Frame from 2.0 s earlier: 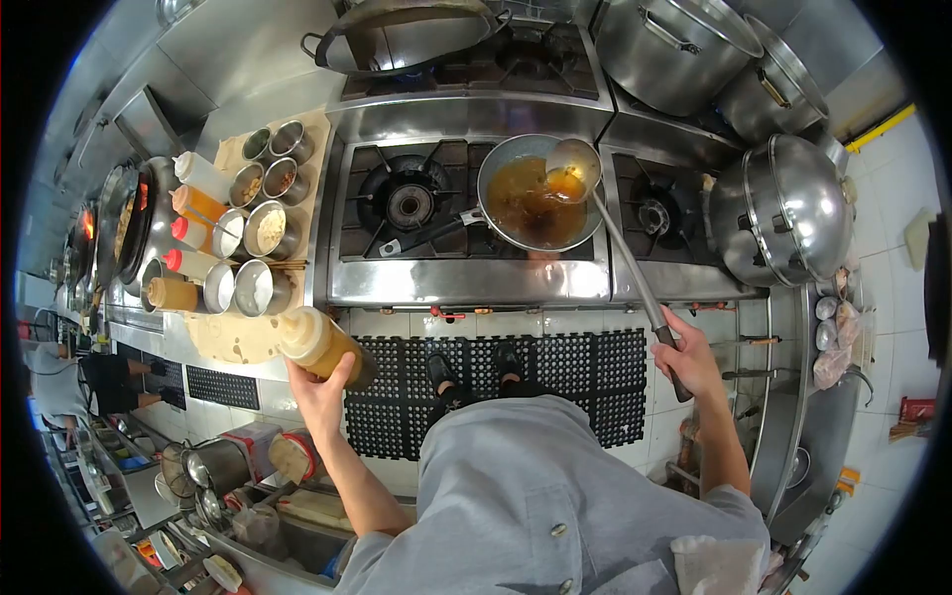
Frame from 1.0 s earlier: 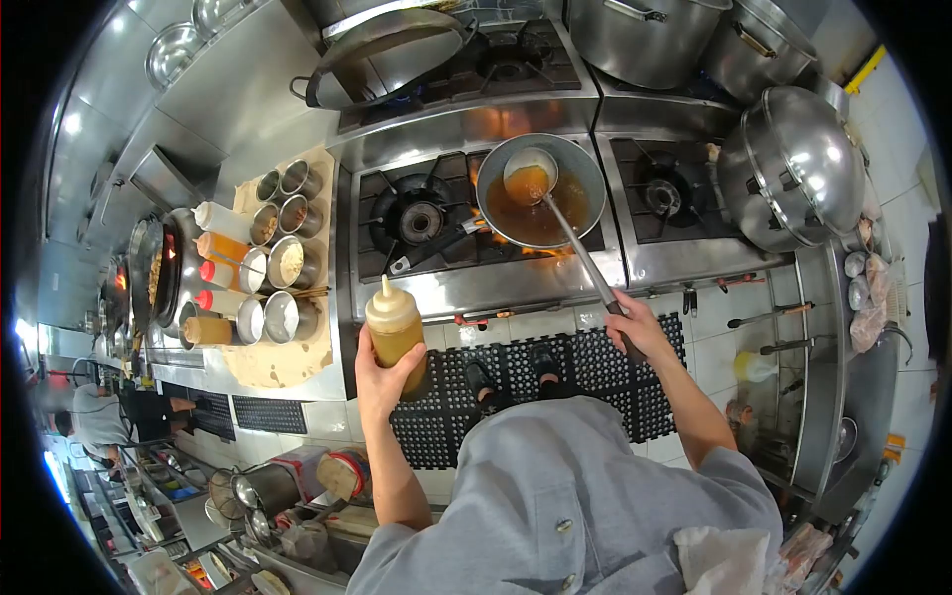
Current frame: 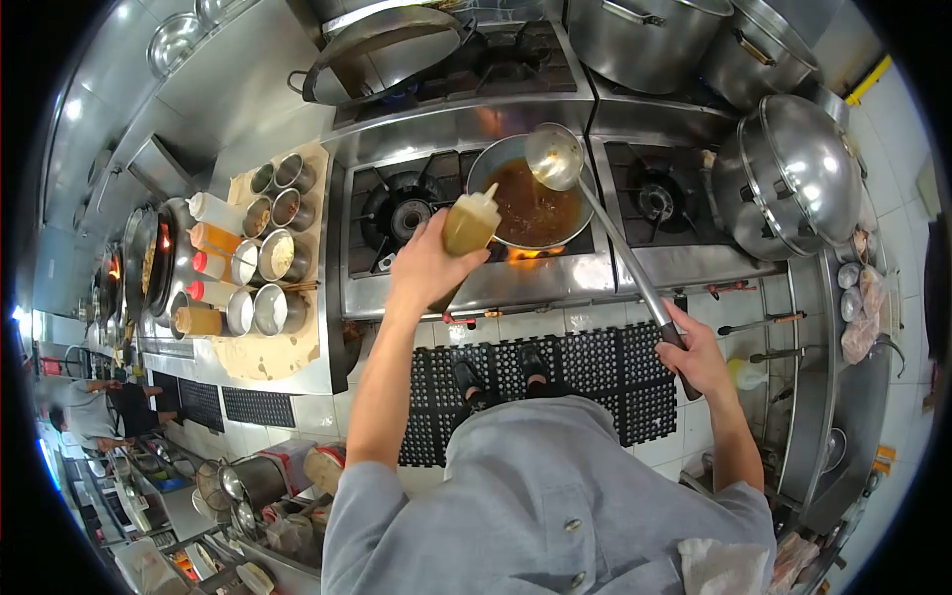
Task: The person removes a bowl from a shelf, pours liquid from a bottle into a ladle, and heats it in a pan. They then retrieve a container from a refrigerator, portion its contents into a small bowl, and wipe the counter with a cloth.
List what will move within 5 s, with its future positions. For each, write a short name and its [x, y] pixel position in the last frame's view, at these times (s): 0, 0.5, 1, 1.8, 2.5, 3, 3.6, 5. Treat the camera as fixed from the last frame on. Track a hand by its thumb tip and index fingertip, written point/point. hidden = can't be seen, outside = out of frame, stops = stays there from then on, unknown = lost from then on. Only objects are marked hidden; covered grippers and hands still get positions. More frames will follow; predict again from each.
squeeze bottle of golden-brown liquid: [466, 231] [493, 205] [502, 202] [248, 365] [224, 347] stops
long steel ladle: [616, 242] [613, 251] [613, 241] [573, 264] [545, 252] [582, 230] [579, 238] [609, 214]
left hand: [479, 256]/[444, 209] [498, 230]/[477, 196] [507, 227]/[487, 189] [256, 360]/[231, 355] [226, 339]/[210, 347] [274, 400]/[270, 407] [462, 460]/[460, 460] [430, 391]/[428, 391]
right hand: [661, 351]/[661, 299] [663, 350]/[658, 302] [666, 337]/[660, 290] [597, 354]/[603, 317] [577, 324]/[585, 299] [612, 334]/[624, 296] [636, 292]/[620, 273] [690, 280]/[676, 240]

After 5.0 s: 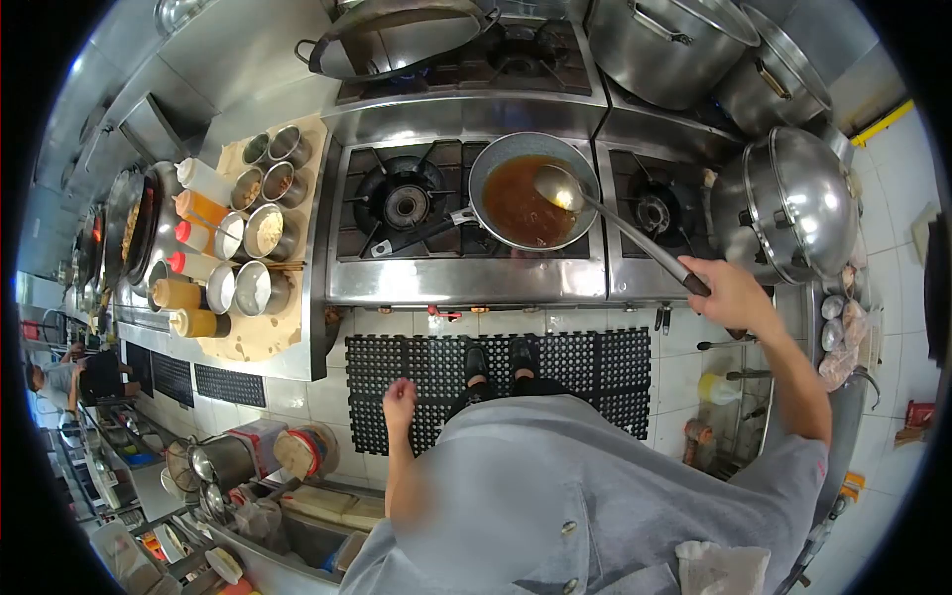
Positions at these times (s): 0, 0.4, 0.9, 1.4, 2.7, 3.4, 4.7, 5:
long steel ladle: [622, 226] [602, 241] [634, 312] [672, 456] [665, 461] [651, 340] [562, 252] [605, 245]
gas valve lever: [448, 315] [448, 315] [448, 315] [478, 306] [526, 324] [521, 335] hidden hidden
left hand: [412, 385]/[409, 384] [441, 342]/[444, 341] [488, 338]/[491, 339] [474, 298]/[474, 304] [484, 306]/[465, 306] [493, 421]/[488, 410] [465, 298]/[451, 291] [475, 302]/[461, 295]
right hand: [694, 301]/[684, 260] [623, 352]/[636, 317] [620, 417]/[619, 385] [624, 505]/[629, 497] [618, 517]/[624, 507] [631, 455]/[642, 423] [599, 342]/[593, 329] [626, 356]/[632, 317]

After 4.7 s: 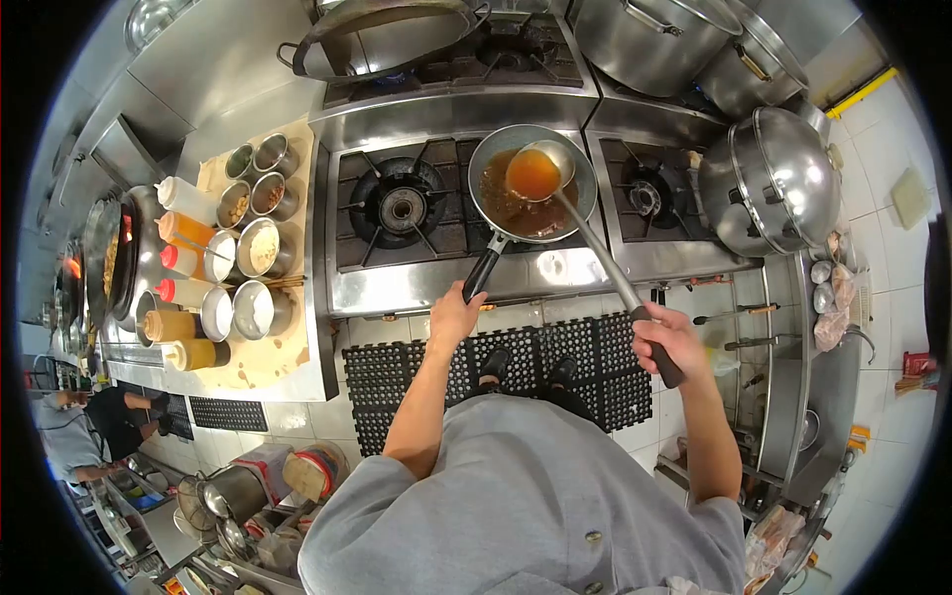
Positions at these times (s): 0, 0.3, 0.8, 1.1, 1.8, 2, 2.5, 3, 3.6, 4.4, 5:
long steel ladle: [592, 242] [630, 232] [603, 234] [593, 264] [621, 253] [625, 247] [605, 215] [636, 204] [607, 222] hidden hidden
left hand: [484, 296]/[467, 291] [494, 299]/[477, 294] [502, 300]/[486, 295] [501, 300]/[485, 294] [498, 302]/[484, 293] [495, 303]/[484, 294] [445, 326]/[448, 326] [430, 387]/[428, 388] [570, 481]/[567, 488] outside [626, 567]/[623, 566]
right hand: [637, 324]/[627, 312] [662, 334]/[660, 298] [626, 330]/[636, 298] [637, 331]/[624, 321] [678, 296]/[664, 297] [676, 326]/[666, 294] [631, 351]/[644, 314] [652, 312]/[655, 287] [611, 273]/[614, 262] outside outside

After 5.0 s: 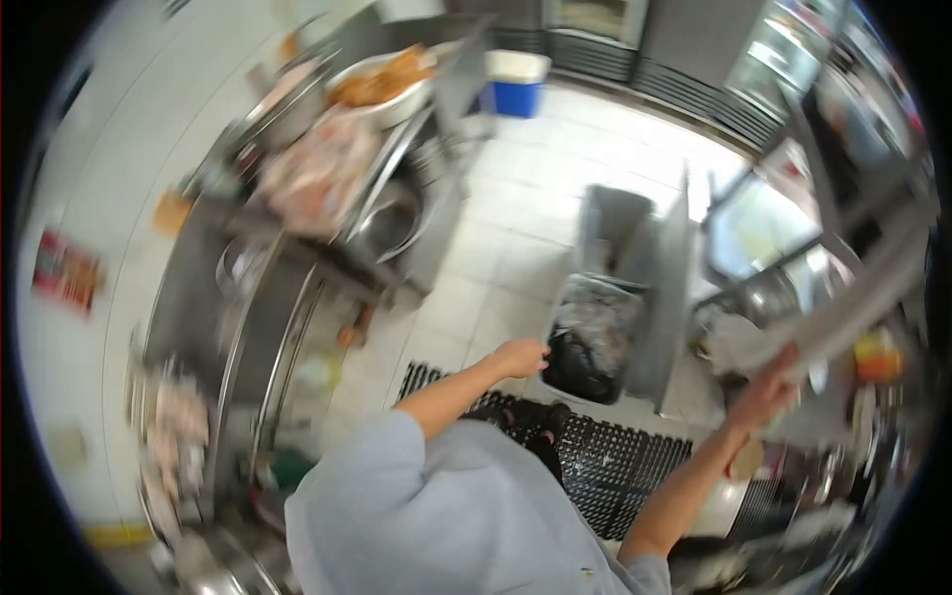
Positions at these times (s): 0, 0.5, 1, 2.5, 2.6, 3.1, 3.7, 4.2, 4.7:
long white towel: [840, 309] [786, 193] [786, 193] [786, 193] [786, 193] hidden hidden hidden hidden
small steel pot with white contents: [827, 294] [827, 294] [827, 294] [827, 294] [827, 294] [827, 294] [827, 300] [842, 389] [835, 404]
left hand: [545, 368]/[545, 356] [427, 477]/[424, 484] [380, 395]/[376, 401] [583, 89]/[581, 93] [595, 75]/[593, 78] [613, 93]/[609, 94] [772, 120]/[771, 123] [846, 239]/[847, 245] [844, 247]/[842, 253]
right hand: [781, 357]/[789, 347] [650, 345]/[652, 347] [520, 407]/[526, 407] [685, 127]/[687, 133] [714, 148]/[718, 155] [791, 153]/[798, 163] [831, 292]/[825, 294] [851, 386]/[847, 389] [804, 373]/[800, 376]

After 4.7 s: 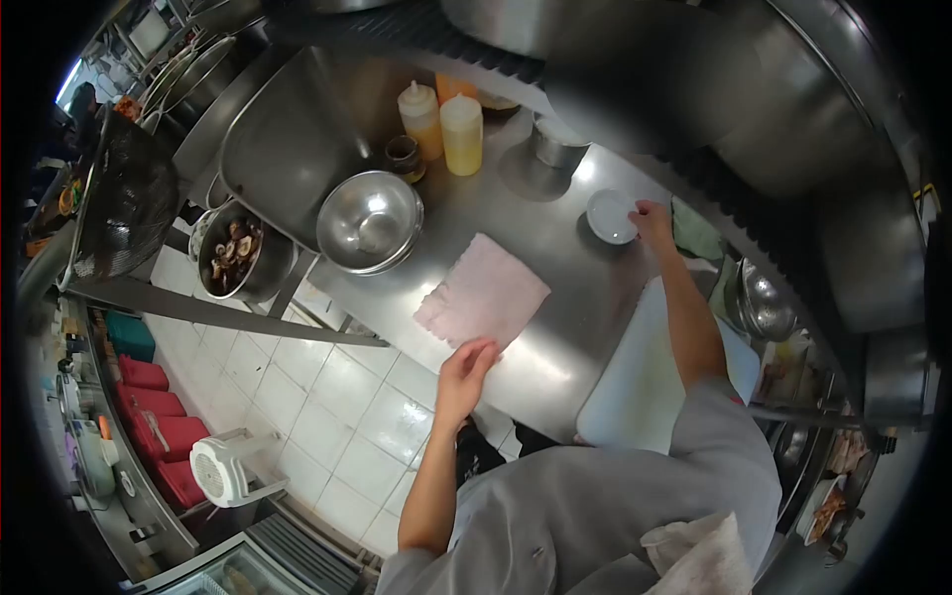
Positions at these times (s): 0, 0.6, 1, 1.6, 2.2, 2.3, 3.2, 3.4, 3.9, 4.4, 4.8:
small white bowl: [613, 216] [336, 394] [344, 408] [328, 413] [340, 450] [360, 457] [404, 442] [437, 380] [492, 378] hidden hidden
pink cloth: [482, 296] [459, 343] [548, 328] [365, 394] [488, 336] [511, 275] [501, 349] [541, 372] [459, 303] hidden hidden
left hand: [490, 350]/[493, 342] [291, 394]/[338, 366] [306, 396]/[350, 375] [315, 383]/[348, 366] [312, 436]/[336, 417] [326, 445]/[354, 428] [366, 436]/[386, 422] [406, 366]/[419, 352] [484, 366]/[474, 346] [377, 460]/[374, 438] [271, 574]/[270, 564]
right hand: [631, 217]/[633, 217] [435, 371]/[439, 344] [532, 340]/[536, 320] [370, 412]/[351, 410] [464, 370]/[457, 343] [496, 294]/[493, 269] [473, 390]/[479, 350] [511, 410]/[520, 372] [512, 278]/[514, 258] [382, 396]/[375, 375] [196, 554]/[182, 546]

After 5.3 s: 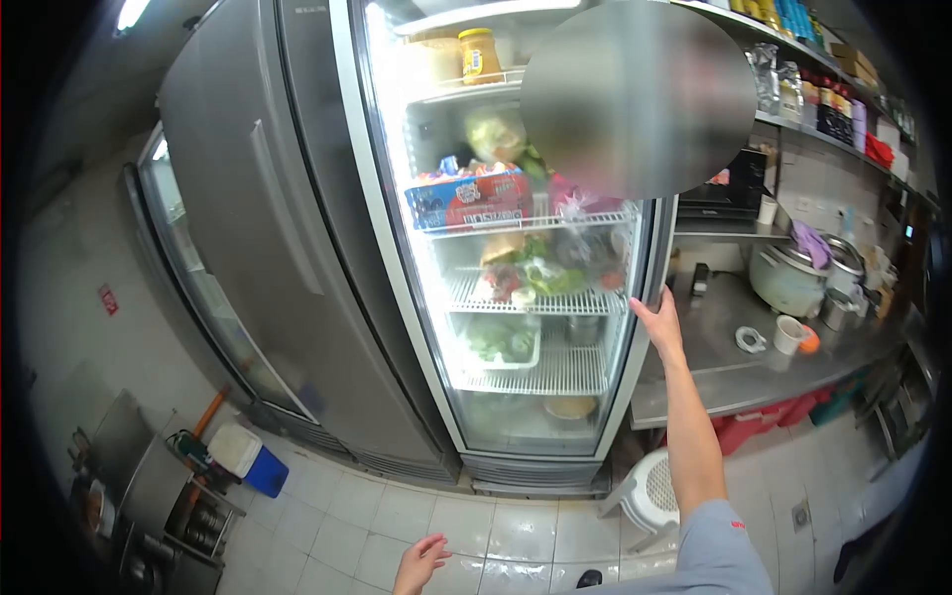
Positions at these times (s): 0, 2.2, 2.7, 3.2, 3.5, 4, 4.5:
glass refrigerator door: [513, 245] [312, 252] [312, 252] [312, 252] [325, 238] [352, 190] [352, 190]
small jar with yellow lid: [479, 57] hidden hidden [481, 59] [505, 134] [512, 160] [513, 152]
large white tub with gold lid: [431, 64] [431, 64] [431, 64] [431, 64] [431, 64] [431, 64] [466, 61]

